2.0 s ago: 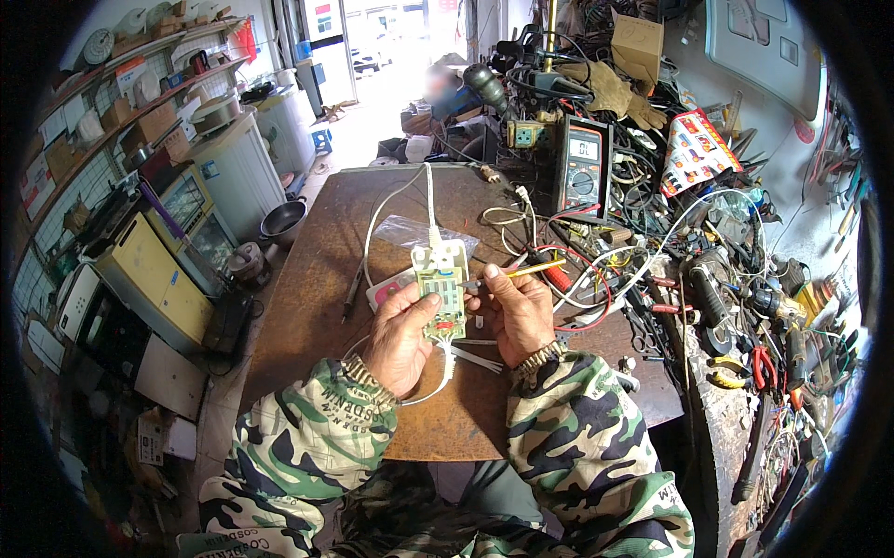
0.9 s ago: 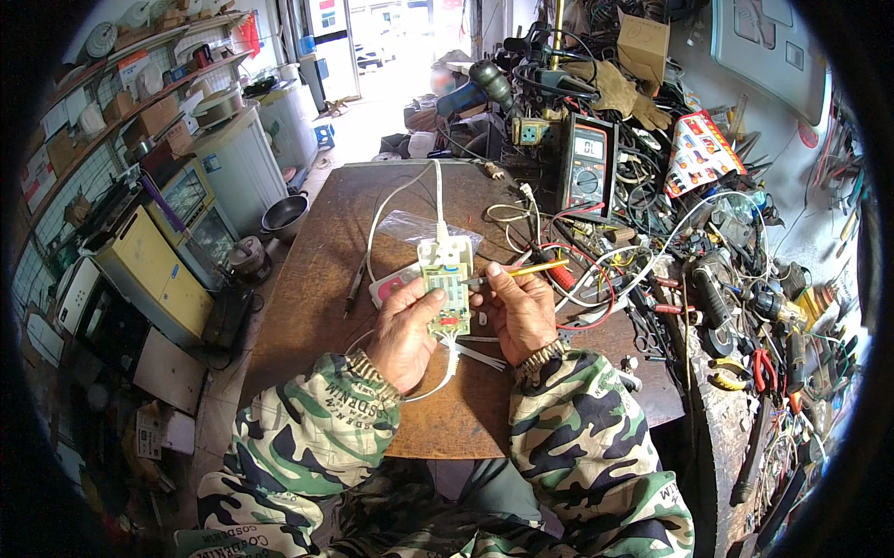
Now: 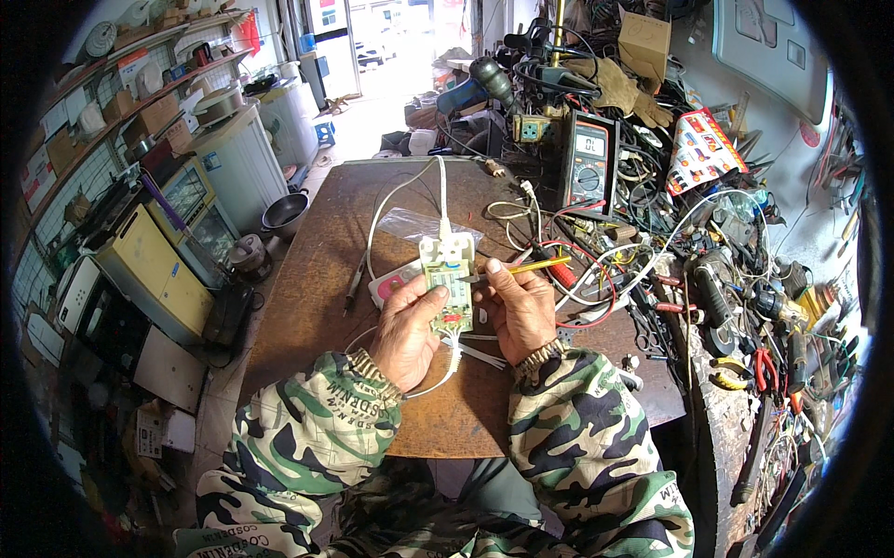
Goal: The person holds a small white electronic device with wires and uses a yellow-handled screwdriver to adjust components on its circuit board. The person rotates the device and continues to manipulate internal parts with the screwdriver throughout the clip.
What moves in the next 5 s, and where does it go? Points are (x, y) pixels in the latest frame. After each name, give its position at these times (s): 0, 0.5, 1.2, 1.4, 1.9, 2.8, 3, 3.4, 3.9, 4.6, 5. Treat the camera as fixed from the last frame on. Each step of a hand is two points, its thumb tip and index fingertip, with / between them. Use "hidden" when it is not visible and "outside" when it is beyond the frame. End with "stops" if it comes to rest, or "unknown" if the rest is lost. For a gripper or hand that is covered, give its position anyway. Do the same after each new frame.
left hand: (443, 289)/(460, 271) (439, 286)/(456, 271) (441, 286)/(457, 270) (442, 286)/(457, 271) (440, 286)/(457, 272) (436, 281)/(456, 262) (438, 281)/(458, 263) (437, 281)/(459, 264) (434, 282)/(452, 265) (430, 276)/(454, 263) (427, 272)/(457, 264)

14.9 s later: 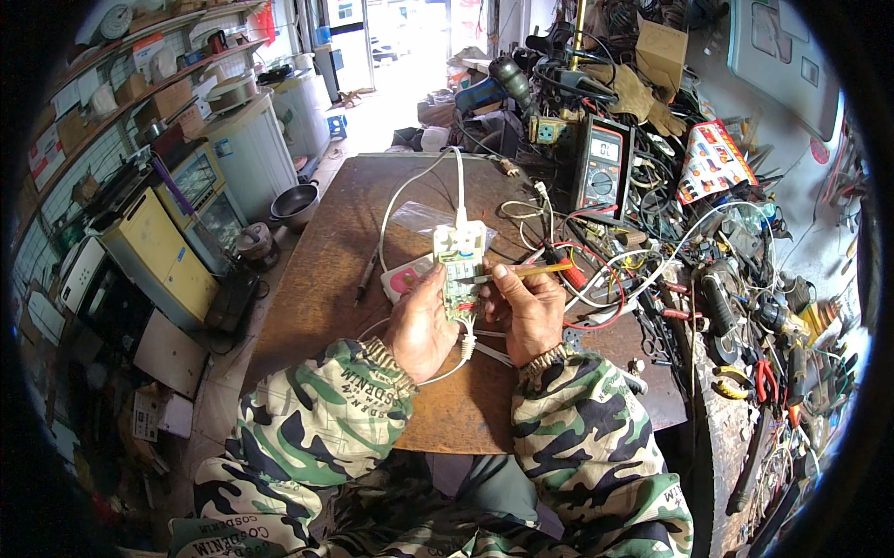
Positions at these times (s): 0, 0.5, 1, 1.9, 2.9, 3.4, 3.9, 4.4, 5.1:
right hand: (497, 268)/(492, 272) (499, 268)/(495, 272) (498, 269)/(492, 273) (499, 268)/(499, 273) (509, 256)/(507, 265) (510, 255)/(508, 261) (508, 262)/(504, 267) stops

